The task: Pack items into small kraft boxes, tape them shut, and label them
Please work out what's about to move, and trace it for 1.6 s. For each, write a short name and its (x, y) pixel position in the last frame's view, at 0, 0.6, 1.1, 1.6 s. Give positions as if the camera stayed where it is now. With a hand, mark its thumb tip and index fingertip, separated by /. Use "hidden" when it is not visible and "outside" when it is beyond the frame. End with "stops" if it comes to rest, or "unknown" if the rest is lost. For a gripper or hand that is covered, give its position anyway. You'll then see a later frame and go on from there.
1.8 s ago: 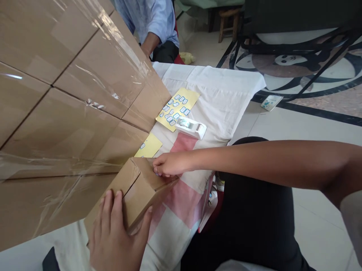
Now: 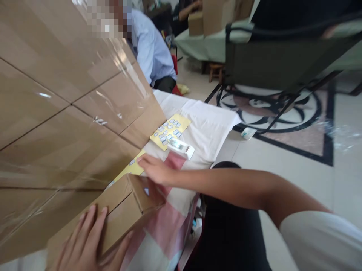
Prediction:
small sealed kraft box: hidden (112, 217) (124, 217) (131, 200)
right hand: (135, 162)/(137, 169) (134, 174)/(130, 184) (146, 152)/(139, 170) (159, 148)/(157, 164)

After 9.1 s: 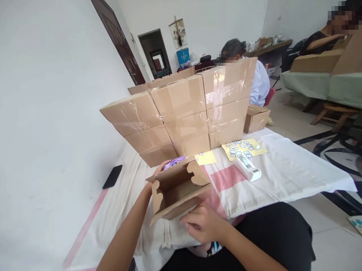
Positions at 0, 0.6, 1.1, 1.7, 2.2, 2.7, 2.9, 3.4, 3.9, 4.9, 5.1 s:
small kraft box with notched flaps: (179, 190) (180, 190) (183, 194) (181, 190) (182, 191) (180, 189) (180, 184) (181, 185) (168, 190) stops
purple tissue pack: (175, 162) (135, 156) (172, 181) (182, 181) (183, 186) (178, 182) stops
left hand: (170, 170)/(170, 162) (120, 157)/(128, 153) (160, 174)/(159, 168) (169, 175)/(170, 173) (173, 184)/(172, 179) (133, 207)/(152, 183) (147, 217)/(153, 187) (164, 192)/(164, 183) (259, 199)/(259, 181) (254, 179)/(248, 158) (254, 180)/(247, 157)
right hand: (189, 225)/(182, 228) (188, 219)/(182, 221) (188, 216)/(182, 219) (185, 219)/(190, 225) (185, 220)/(192, 225) unknown

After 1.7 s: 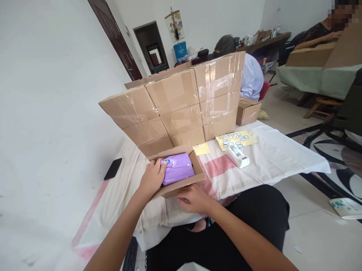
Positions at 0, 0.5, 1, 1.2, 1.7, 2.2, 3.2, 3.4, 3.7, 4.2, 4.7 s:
small kraft box with notched flaps: (176, 175) (177, 176) (175, 173) (175, 170) (177, 173) (166, 178) stops
left hand: (165, 161)/(166, 161) (169, 170)/(168, 166) (133, 185)/(150, 169) (145, 195)/(151, 173) (161, 177)/(160, 169) (244, 180)/(245, 165) (244, 165)/(238, 146) (243, 166)/(237, 145) (244, 165)/(235, 144) stops

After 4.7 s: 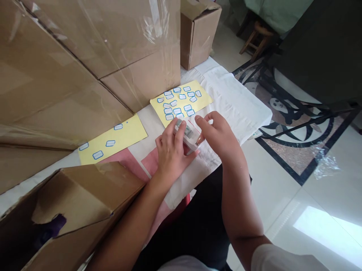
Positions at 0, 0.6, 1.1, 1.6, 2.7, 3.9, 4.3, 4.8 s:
white tape dispenser: (188, 135) (184, 132) (184, 134) (185, 134) (185, 135) (183, 139) (181, 137) (178, 140)
left hand: (201, 149)/(184, 122) (197, 145)/(179, 121) (197, 146)/(179, 120) (199, 147)/(179, 121) (198, 146)/(179, 121) (193, 148)/(173, 123) (191, 148)/(172, 123) (187, 150)/(171, 123)
right hand: (195, 115)/(203, 124) (190, 132)/(202, 128) (193, 136)/(204, 132) (195, 139)/(210, 141) (201, 144)/(202, 151) (203, 142)/(203, 148) (199, 142)/(205, 147) (195, 145)/(198, 150)

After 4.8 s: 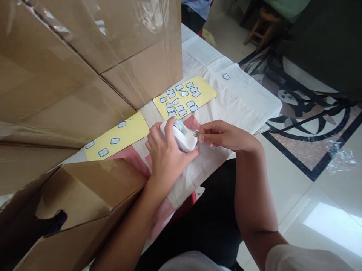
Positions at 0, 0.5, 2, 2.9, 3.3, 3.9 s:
white tape dispenser: (182, 135) (182, 131) (180, 135) (174, 142) (127, 167) hidden
left hand: (192, 146)/(174, 117) (193, 145)/(177, 120) (194, 144)/(176, 121) (197, 145)/(172, 119) (180, 213)/(167, 182) unknown
right hand: (200, 139)/(203, 145) (198, 139)/(203, 146) (180, 121)/(189, 129) unknown

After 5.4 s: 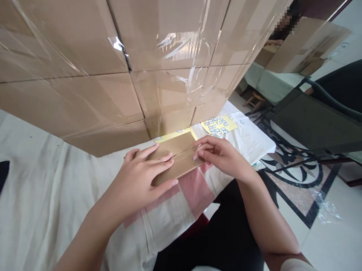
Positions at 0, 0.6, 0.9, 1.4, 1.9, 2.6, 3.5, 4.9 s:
small kraft box with notched flaps: (167, 160) (163, 165) (164, 167) (163, 169) (164, 166) (169, 165) stops
strip of clear tape: (196, 154) (179, 148) (180, 147) (178, 143) (172, 135) (180, 148) (193, 148) (195, 148)
left hand: (175, 177)/(174, 164) (178, 139)/(183, 138) (179, 144)/(182, 149) (172, 143)/(173, 149) (160, 131)/(161, 137) (176, 141)/(174, 147) (205, 139)/(196, 144) (196, 143)/(192, 150)
right hand: (198, 152)/(194, 145) (183, 148)/(174, 126) (186, 149)/(179, 129) (180, 149)/(177, 131) (186, 148)/(180, 131) (192, 141)/(183, 129) (202, 139)/(188, 131) (199, 147)/(188, 134)

